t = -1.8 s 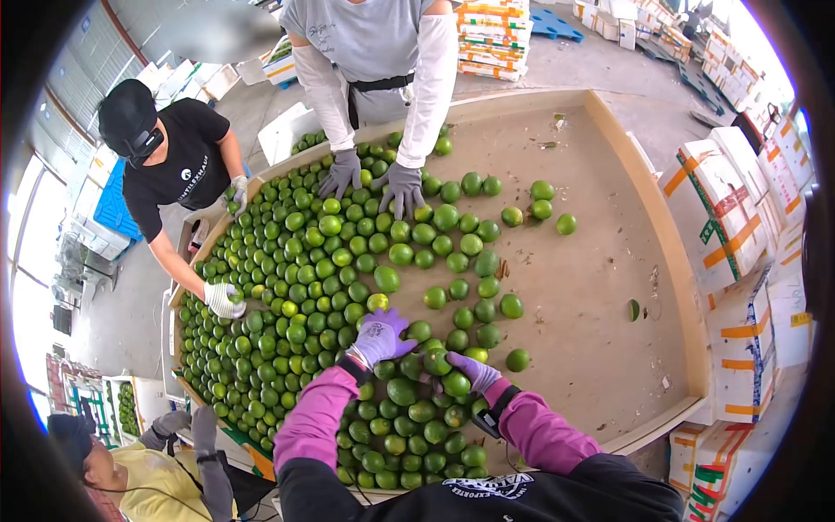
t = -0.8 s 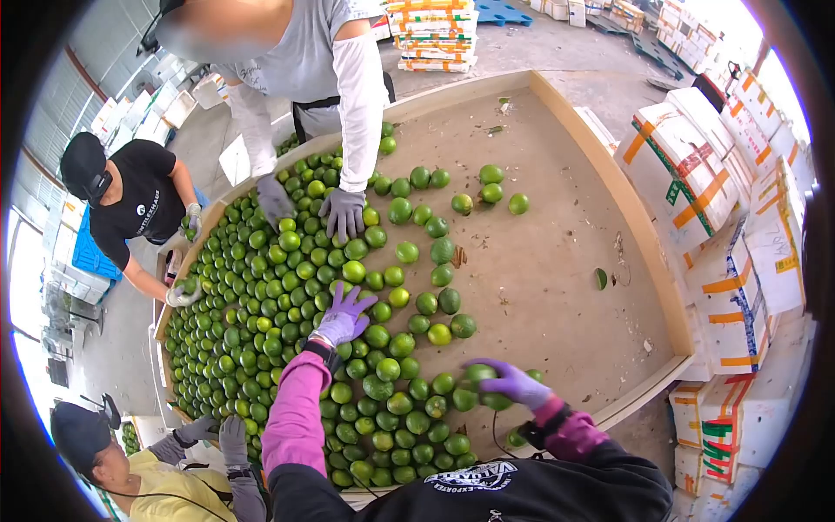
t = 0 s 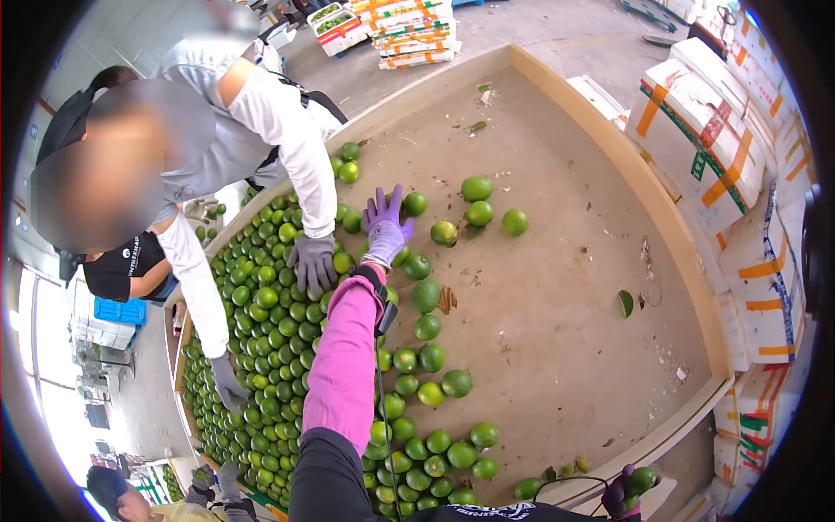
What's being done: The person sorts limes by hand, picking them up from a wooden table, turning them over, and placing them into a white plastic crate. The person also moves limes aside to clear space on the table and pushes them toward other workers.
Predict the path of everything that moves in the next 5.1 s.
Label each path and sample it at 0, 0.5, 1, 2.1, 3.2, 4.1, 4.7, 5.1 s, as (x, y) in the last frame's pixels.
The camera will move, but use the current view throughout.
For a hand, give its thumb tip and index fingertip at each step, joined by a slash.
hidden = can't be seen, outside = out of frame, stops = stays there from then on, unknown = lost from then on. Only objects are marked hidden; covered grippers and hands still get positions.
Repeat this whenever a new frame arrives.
handful of green limes: (637, 485) (637, 476) (562, 493) (548, 510) hidden hidden hidden hidden
light green lime: (380, 215) (365, 298) (322, 456) (328, 467) stops
left hand: (405, 212)/(397, 186) (334, 318)/(345, 278) (321, 487)/(287, 469) outside (282, 460)/(252, 445) (282, 463)/(261, 448) (318, 517)/(315, 519) (321, 510)/(326, 516)
right hand: (650, 473)/(627, 471) (657, 464)/(626, 459) (572, 488)/(559, 459) (558, 519)/(562, 510) (535, 485)/(541, 479) (614, 462)/(622, 447) (645, 438)/(646, 435) (644, 430)/(648, 433)

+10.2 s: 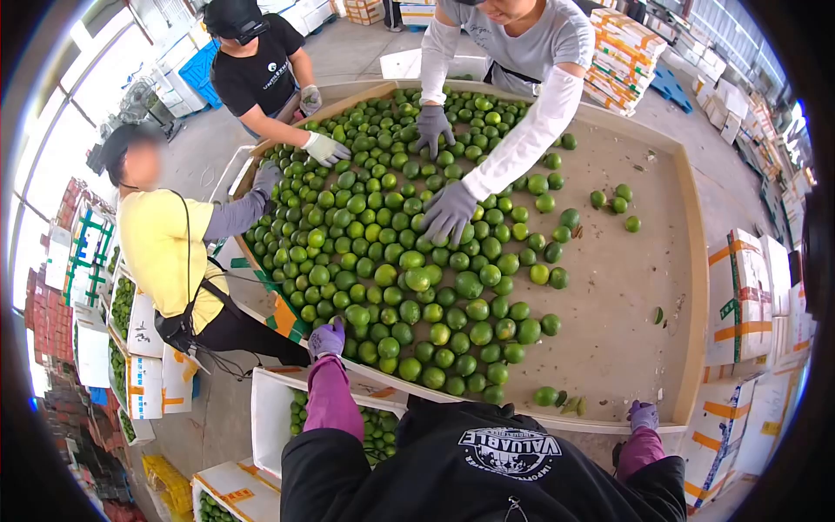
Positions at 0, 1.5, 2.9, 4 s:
small green lime: hidden hidden (343, 269) (365, 246)
left hand: (339, 317)/(334, 333) (335, 316)/(332, 330) (350, 269)/(344, 262) (371, 254)/(357, 237)

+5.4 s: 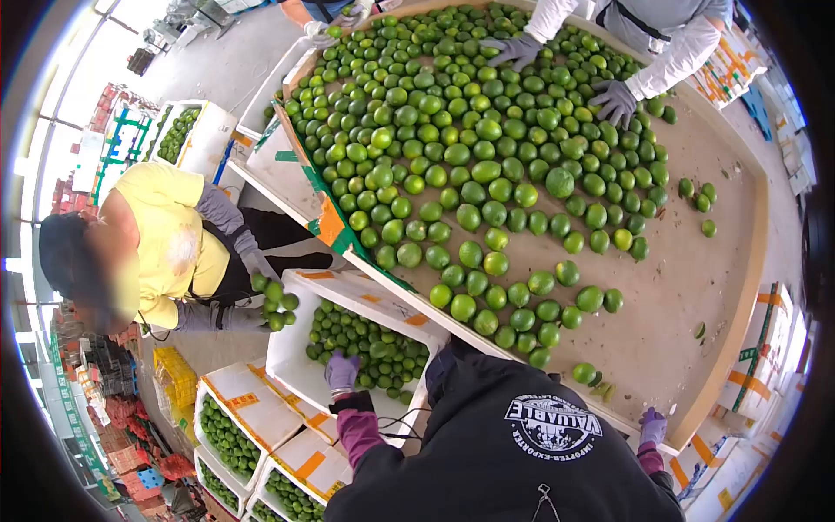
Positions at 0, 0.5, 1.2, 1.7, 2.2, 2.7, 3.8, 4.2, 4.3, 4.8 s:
round green lime: hidden hidden hidden hidden hidden hidden (475, 135) (485, 125) (492, 124) (490, 148)
left hand: (358, 347)/(347, 343) (487, 246)/(472, 202) (447, 176)/(429, 147) (416, 164)/(403, 115) (495, 129)/(473, 104) (509, 230)/(502, 187) (494, 146)/(491, 133) (485, 138)/(492, 119) (492, 132)/(490, 110) (463, 136)/(499, 130)

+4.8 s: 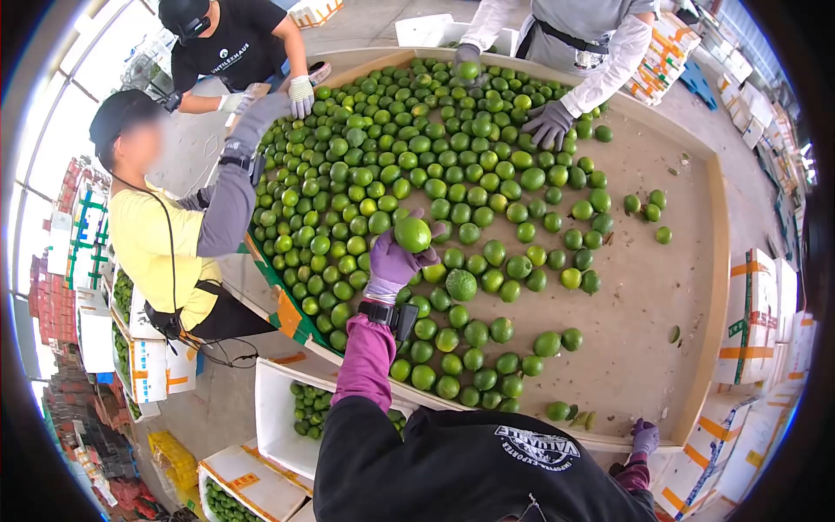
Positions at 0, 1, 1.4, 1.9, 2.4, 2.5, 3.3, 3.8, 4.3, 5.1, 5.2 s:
round green lime: (412, 234) (335, 240) (335, 240) (335, 240) hidden hidden hidden hidden hidden hidden hidden
left hand: (384, 228)/(420, 211) (420, 295)/(396, 260) (413, 269)/(382, 242) (413, 265)/(384, 242) (509, 301)/(500, 256) (511, 310)/(506, 265) (377, 331)/(354, 303) (531, 412)/(556, 373) (389, 295)/(360, 265) (403, 325)/(361, 289) (384, 324)/(354, 298)

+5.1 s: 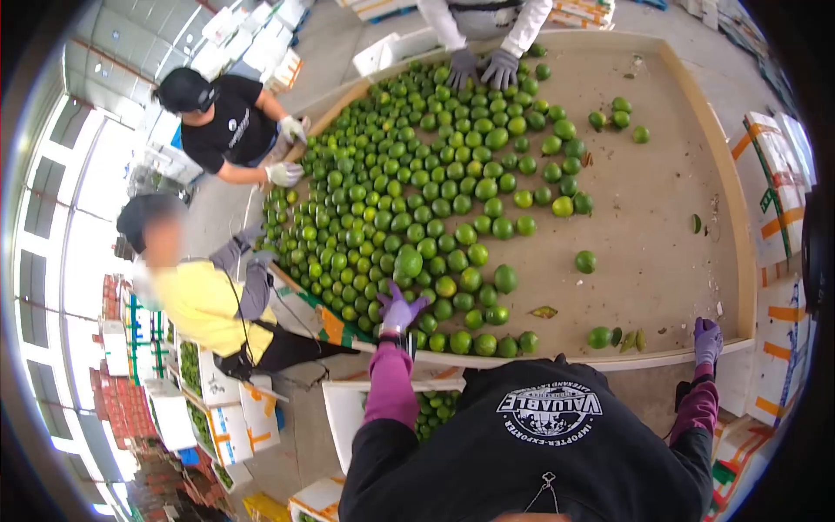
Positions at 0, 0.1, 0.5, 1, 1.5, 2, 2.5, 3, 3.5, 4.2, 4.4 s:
large rough-skinned lime: (408, 262) (408, 262) (408, 262) (408, 262) (408, 262) (408, 262) (386, 234) (396, 232) stops
left hand: (428, 300)/(386, 283) (411, 305)/(382, 292) (394, 328)/(388, 323) (388, 329)/(387, 324) (386, 329)/(386, 323) (404, 309)/(377, 302) (380, 235)/(362, 234) (411, 320)/(396, 312) (409, 321)/(397, 314) (431, 254)/(390, 241) (422, 234)/(377, 232)

